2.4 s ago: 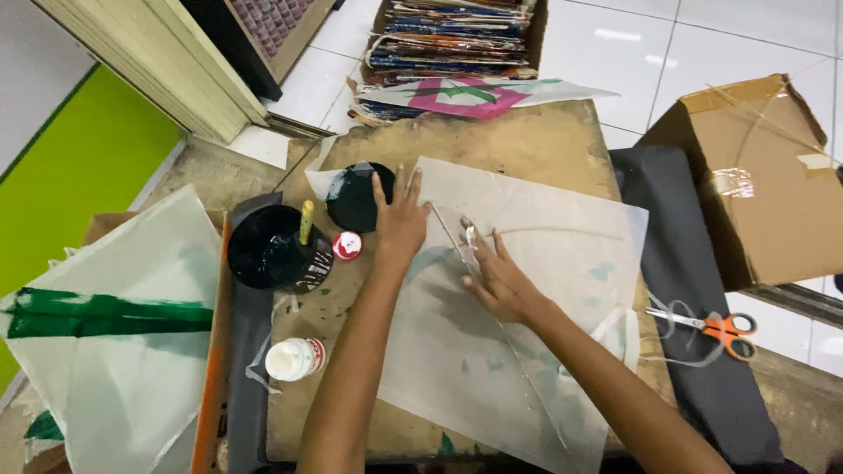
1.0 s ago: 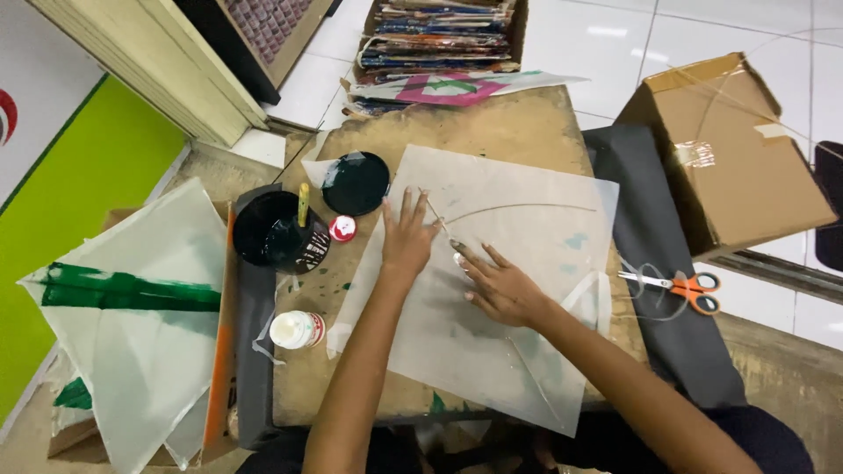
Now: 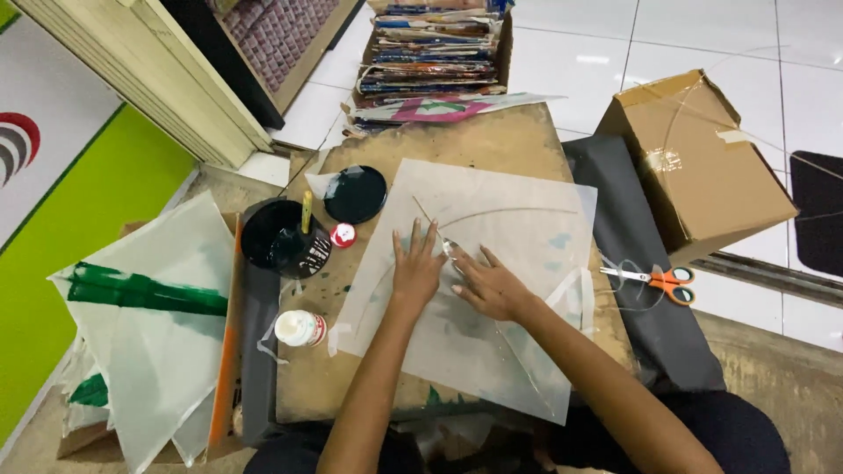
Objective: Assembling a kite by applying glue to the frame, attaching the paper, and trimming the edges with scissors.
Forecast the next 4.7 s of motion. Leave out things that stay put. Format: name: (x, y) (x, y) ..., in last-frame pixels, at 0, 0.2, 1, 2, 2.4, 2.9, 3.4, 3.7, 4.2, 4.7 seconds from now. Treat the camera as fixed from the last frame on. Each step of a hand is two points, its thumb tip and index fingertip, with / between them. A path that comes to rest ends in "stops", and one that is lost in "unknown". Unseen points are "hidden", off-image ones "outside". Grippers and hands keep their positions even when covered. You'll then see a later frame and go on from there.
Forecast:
left hand: (437, 265)/(448, 257) (442, 262)/(449, 252) (454, 293)/(467, 279) (460, 292)/(469, 280) (461, 296)/(472, 274) (479, 334)/(490, 324) (481, 333)/(490, 320) (482, 329)/(490, 317) (509, 375)/(521, 368) (507, 380)/(514, 374)
right hand: (449, 287)/(443, 252) (452, 298)/(444, 259) (482, 326)/(478, 284) (492, 362)/(486, 316) (510, 359)/(511, 311) (494, 370)/(488, 322) (516, 402)/(506, 355) (527, 424)/(520, 373) (540, 430)/(533, 378) (529, 435)/(518, 385)

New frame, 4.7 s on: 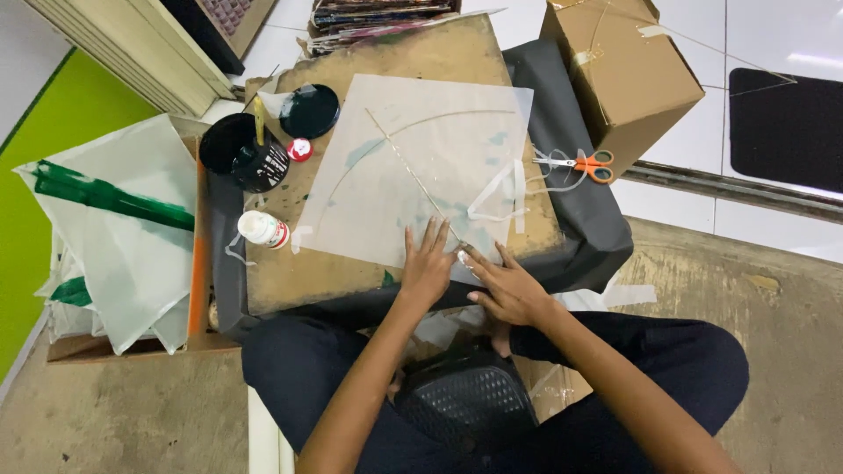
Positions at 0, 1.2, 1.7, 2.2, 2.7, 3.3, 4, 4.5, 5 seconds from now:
white paper offcut strip: (504, 175) (504, 175) (504, 175) (504, 175) (504, 175) (509, 175) (623, 156) (696, 134) (592, 168)
left hand: (451, 259)/(457, 256) (452, 256)/(465, 248) (450, 258)/(463, 247) (431, 226)/(439, 196) (424, 209)/(429, 187) (479, 191)/(482, 173) (552, 183)/(546, 161) (552, 181)/(556, 165) (546, 182)/(552, 169)
right hand: (466, 294)/(456, 254) (483, 299)/(476, 263) (480, 311)/(469, 275) (514, 233)/(533, 186) (496, 196)/(511, 158) (518, 195)/(527, 145) (648, 140)/(681, 83) (622, 158)/(639, 102) (605, 165)/(615, 128)

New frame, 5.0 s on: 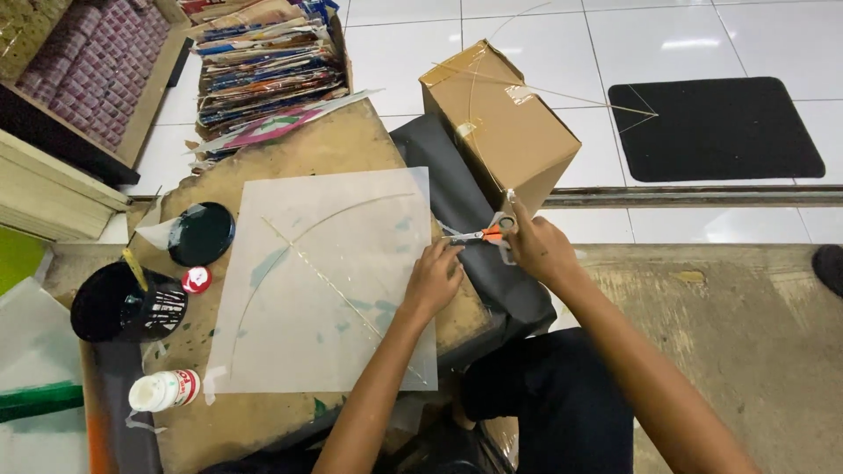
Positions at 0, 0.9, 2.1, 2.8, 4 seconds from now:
orange-handled scissors: (487, 234) (487, 234) (491, 230) (490, 235) (541, 260)
white paper offcut strip: (502, 237) (484, 253) (509, 244) (485, 256) (523, 229)
left hand: (460, 265)/(464, 248) (464, 265)/(466, 248) (494, 246)/(497, 235) (472, 251)/(470, 234) (423, 272)/(430, 251)
right hand: (511, 235)/(511, 200) (505, 237)/(496, 195) (513, 238)/(528, 188) (518, 232)/(516, 189) (547, 274)/(539, 203)

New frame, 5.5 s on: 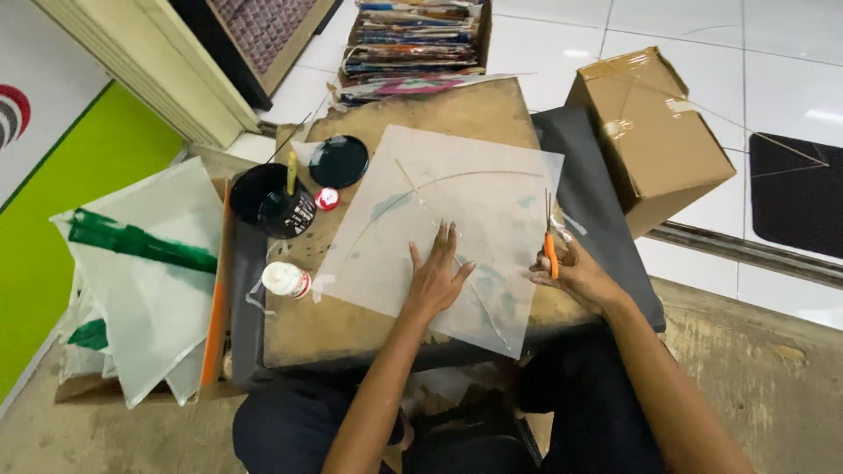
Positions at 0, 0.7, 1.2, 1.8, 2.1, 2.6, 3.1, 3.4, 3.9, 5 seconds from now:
white kite paper with bamboo frame: (445, 233) (445, 233) (445, 233) (445, 233) (446, 231) (453, 222) (455, 240) (454, 240) (456, 239) (452, 196)
orange-handled scissors: (549, 244) (507, 264) (502, 280) (520, 325) (499, 330) (518, 297) (530, 328) (531, 329) (538, 327) (558, 269)
left hand: (475, 259)/(455, 225) (355, 274)/(348, 256) (347, 279)/(339, 257) (355, 274)/(348, 253) (351, 272)/(339, 252) (357, 268)/(340, 251) (355, 273)/(335, 260) (353, 272)/(338, 269) (366, 270)/(356, 264) (372, 239)/(358, 238)
right hand: (541, 264)/(547, 229) (504, 289)/(499, 254) (499, 311)/(494, 265) (501, 345)/(516, 300) (481, 356)/(512, 309) (502, 321)/(540, 268) (508, 359)/(547, 300) (509, 357)/(546, 304) (517, 355)/(558, 307) (537, 298)/(580, 238)

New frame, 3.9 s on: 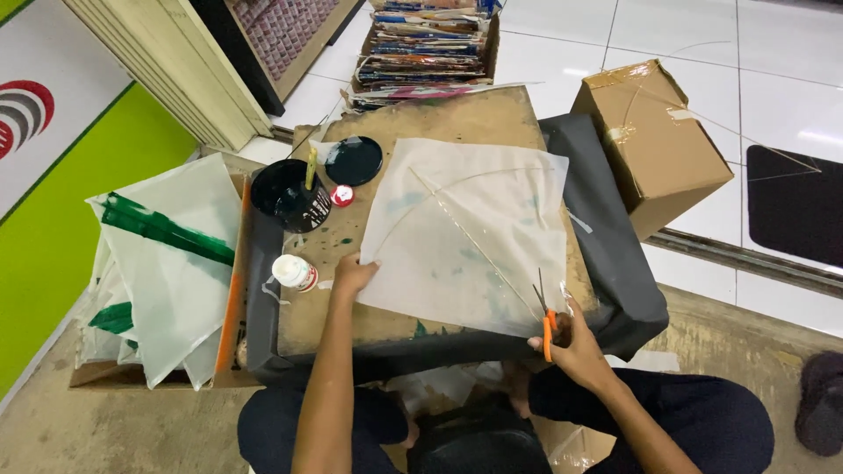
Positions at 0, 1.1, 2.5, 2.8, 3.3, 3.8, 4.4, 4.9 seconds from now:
white kite paper with bamboo frame: (468, 234) (466, 192) (500, 189) (495, 192) (493, 190) stops
orange-handled scissors: (547, 319) (567, 261) (508, 297) (494, 321) (469, 324) (459, 314) stops
left hand: (380, 263)/(369, 258) (388, 231)/(373, 231) (451, 271)/(427, 252) (443, 279)/(430, 263) (435, 289)/(414, 269) (439, 295)/(414, 268) (433, 292)/(412, 267) (431, 294)/(412, 269)
right hand: (527, 344)/(566, 301) (547, 288)/(588, 233) (509, 304)/(501, 294) (496, 321)/(487, 317) (460, 319)/(459, 330) (449, 312)/(451, 324) stops

